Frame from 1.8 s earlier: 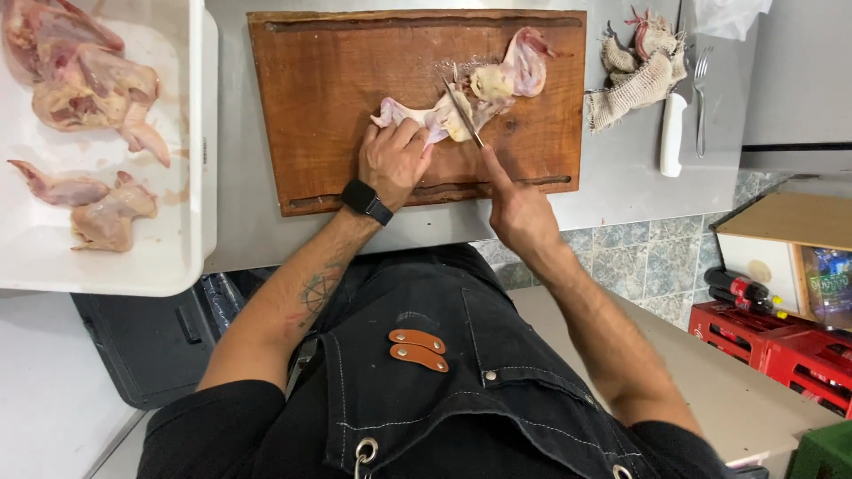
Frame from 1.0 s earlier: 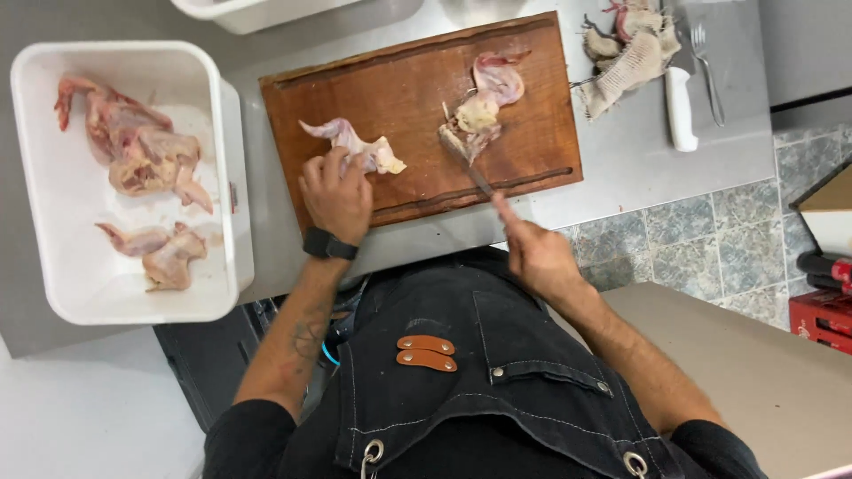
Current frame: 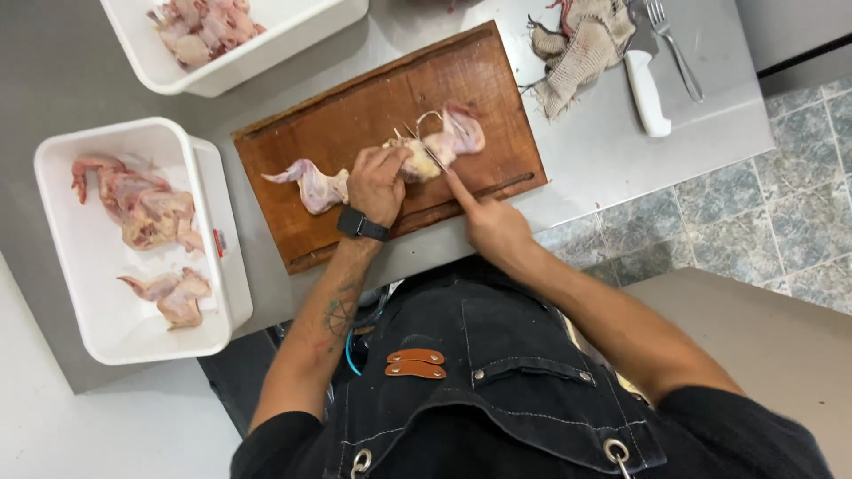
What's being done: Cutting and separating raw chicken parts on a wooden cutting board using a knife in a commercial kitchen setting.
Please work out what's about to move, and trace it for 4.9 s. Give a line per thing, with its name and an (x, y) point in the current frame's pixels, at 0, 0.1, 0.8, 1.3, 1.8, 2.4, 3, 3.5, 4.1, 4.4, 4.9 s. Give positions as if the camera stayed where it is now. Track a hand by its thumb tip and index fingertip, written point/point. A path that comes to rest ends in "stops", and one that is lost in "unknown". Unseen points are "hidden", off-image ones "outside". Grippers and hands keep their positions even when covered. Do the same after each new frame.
dark-handled boning knife: (433, 156) (449, 178) (477, 182) (561, 190) (569, 174) (613, 168) (612, 165) (523, 152) (407, 169) (405, 159) (403, 161)
pale chicken wing: (313, 185) (313, 185) (313, 185) (313, 185) (313, 185) (313, 185) (313, 185) (313, 185) (281, 206) (262, 218) hidden
pink chicken wing: (458, 134) (458, 134) (458, 134) (458, 134) (458, 134) (458, 134) (458, 134) (383, 162) (347, 159) (262, 209) hidden
yellowish chicken back piece: (413, 160) (410, 160) outside hidden hidden hidden hidden hidden hidden hidden hidden
thin chicken skin strip: (427, 118) (427, 118) (427, 118) (427, 118) (438, 126) outside hidden hidden hidden hidden hidden
left hand: (397, 173)/(411, 156) (389, 175)/(403, 154) outside outside (430, 131)/(429, 116) outside (456, 112)/(447, 95) (395, 180)/(379, 168) (339, 181)/(333, 172) (259, 241)/(253, 222) (157, 219)/(141, 222)
right hand: (479, 217)/(449, 175) (503, 244)/(475, 200) (526, 238)/(510, 201) (581, 242)/(576, 205) (591, 228)/(586, 190) (627, 227)/(629, 188) (627, 222)/(626, 186) (559, 196)/(544, 164) (443, 216)/(434, 179) (433, 211)/(428, 172) (433, 212)/(428, 173)

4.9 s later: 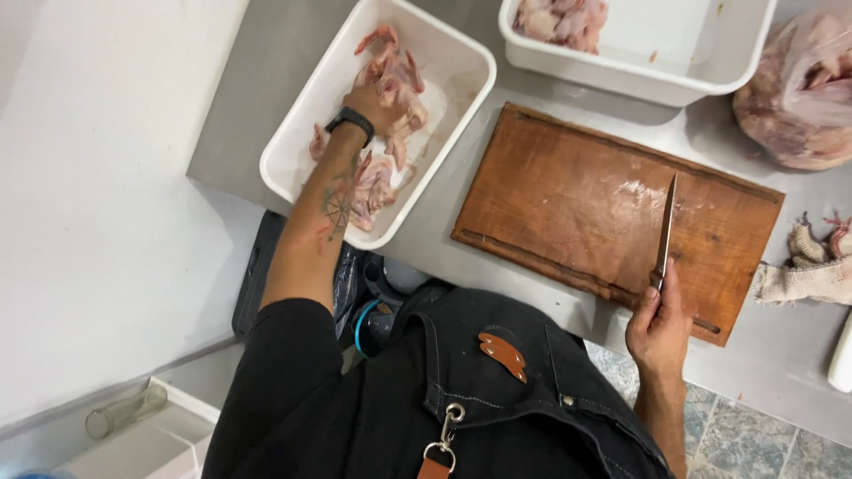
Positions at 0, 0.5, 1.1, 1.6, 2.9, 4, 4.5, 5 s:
dark-handled boning knife: (664, 237) (736, 278) (724, 272) (687, 208) (690, 254) (654, 273) (754, 307) (802, 293)
chicken back section: (397, 96) (371, 66) (680, 223) (654, 222) (623, 193) (637, 196) stops
red-tipped chicken wing: hidden hidden (743, 248) (724, 243) (725, 247) (720, 238) (720, 238) (625, 249)
small chicken wing: hidden hidden hidden hidden (583, 203) (547, 206) (650, 258) (612, 260)
left hand: (405, 108)/(382, 97) (393, 46)/(377, 37) (663, 244)/(675, 198) (650, 238)/(657, 215) (593, 223)/(598, 177) (529, 207)/(532, 201) (643, 261)/(667, 240) (611, 259)/(633, 230)
right hand: (654, 294)/(674, 262) (725, 336)/(742, 302) (712, 345)/(726, 308) (662, 285)/(677, 237) (659, 331)/(675, 290) (668, 349)/(666, 307) (725, 374)/(752, 339) (763, 348)/(789, 320)

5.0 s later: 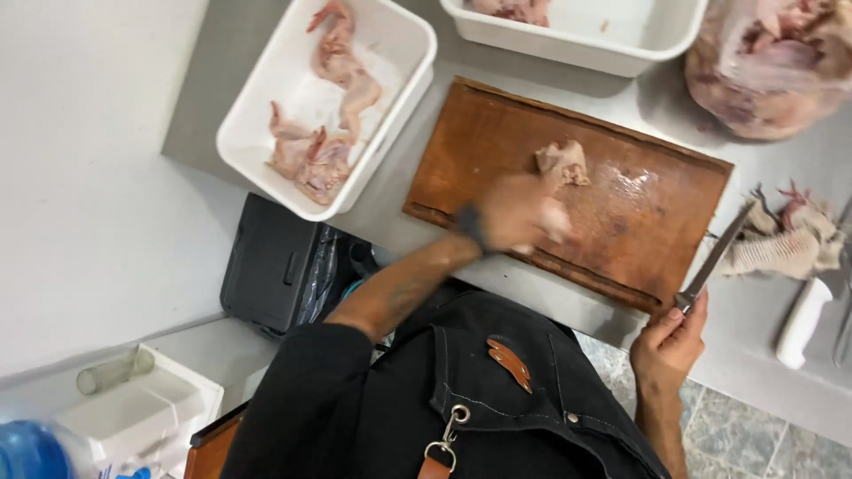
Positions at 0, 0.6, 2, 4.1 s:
dark-handled boning knife: (715, 257) (675, 245) outside (731, 306)
plastic bag of chicken scraps: (769, 67) (769, 67) outside (753, 33)
long chicken piece with wings: (343, 69) (343, 69) (343, 69) (329, 22)
left hand: (538, 227)/(558, 198) (515, 191)/(499, 155) outside (331, 20)/(297, 28)
right hand: (677, 310)/(704, 283) (651, 301)/(673, 274) outside (677, 330)/(680, 322)

